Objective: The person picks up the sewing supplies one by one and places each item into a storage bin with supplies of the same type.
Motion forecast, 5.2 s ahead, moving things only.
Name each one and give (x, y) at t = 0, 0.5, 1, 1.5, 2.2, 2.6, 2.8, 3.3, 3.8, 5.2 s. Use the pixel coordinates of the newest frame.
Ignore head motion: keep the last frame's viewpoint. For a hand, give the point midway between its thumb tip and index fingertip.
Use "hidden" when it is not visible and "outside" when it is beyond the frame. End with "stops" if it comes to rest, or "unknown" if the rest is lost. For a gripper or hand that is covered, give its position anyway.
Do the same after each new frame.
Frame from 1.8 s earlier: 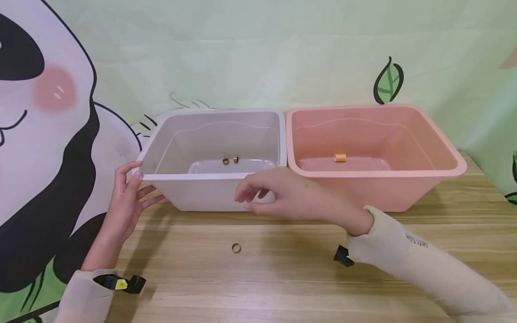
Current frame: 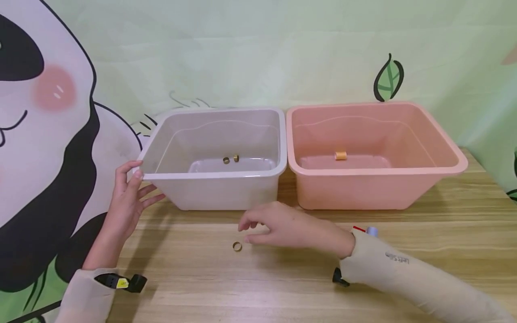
gold ring thimble: (238, 247) (238, 247) (238, 247) (238, 247) (236, 246) (237, 246) (238, 244) (241, 243) (240, 242) (243, 228)
right hand: (241, 230) (240, 236) (240, 242) (237, 241) (234, 242) (235, 242) (236, 240) (237, 239) (238, 238) (240, 224)

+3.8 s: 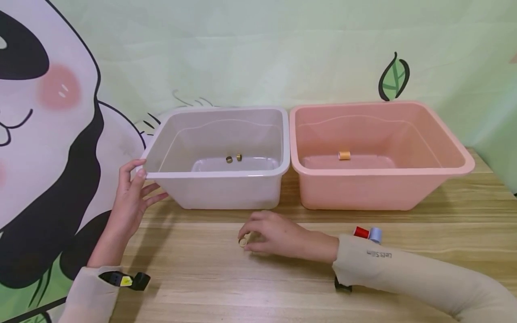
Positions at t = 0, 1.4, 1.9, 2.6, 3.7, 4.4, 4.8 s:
gold ring thimble: (243, 241) (246, 228) (249, 221) (249, 218) (249, 211) (251, 207) (253, 207)
right hand: (241, 237) (242, 224) (246, 219) (246, 217) (246, 210) (247, 205) (249, 206)

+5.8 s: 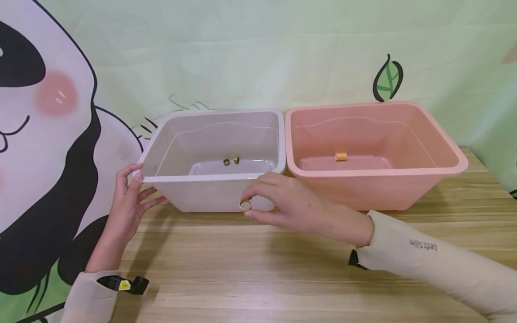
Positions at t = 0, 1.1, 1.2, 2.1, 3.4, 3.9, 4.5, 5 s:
gold ring thimble: (245, 205) (251, 193) (251, 193) (255, 185) (257, 173) (259, 167) (273, 163) (278, 157)
right hand: (244, 205) (248, 193) (249, 193) (252, 186) (253, 174) (256, 171) (268, 166) (273, 161)

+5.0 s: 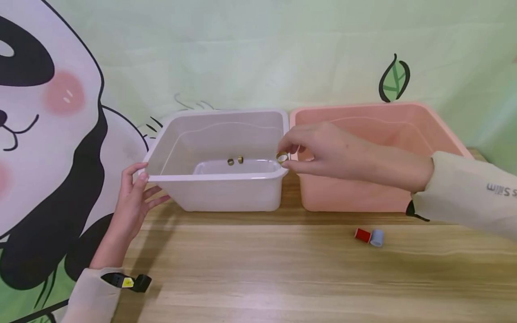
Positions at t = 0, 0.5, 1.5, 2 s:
gold ring thimble: (283, 157) (286, 142) (276, 139) (270, 138)
right hand: (278, 161) (280, 149) (272, 145) (266, 145)

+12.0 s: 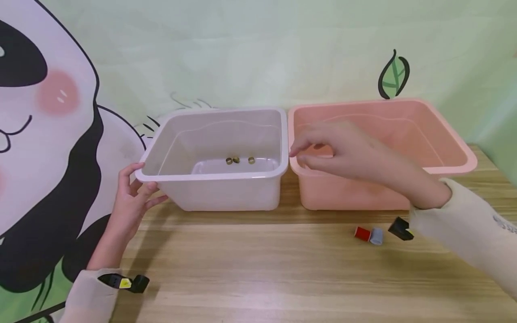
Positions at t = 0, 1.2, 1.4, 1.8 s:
right hand: (291, 160) (327, 190) (334, 200) (340, 208)

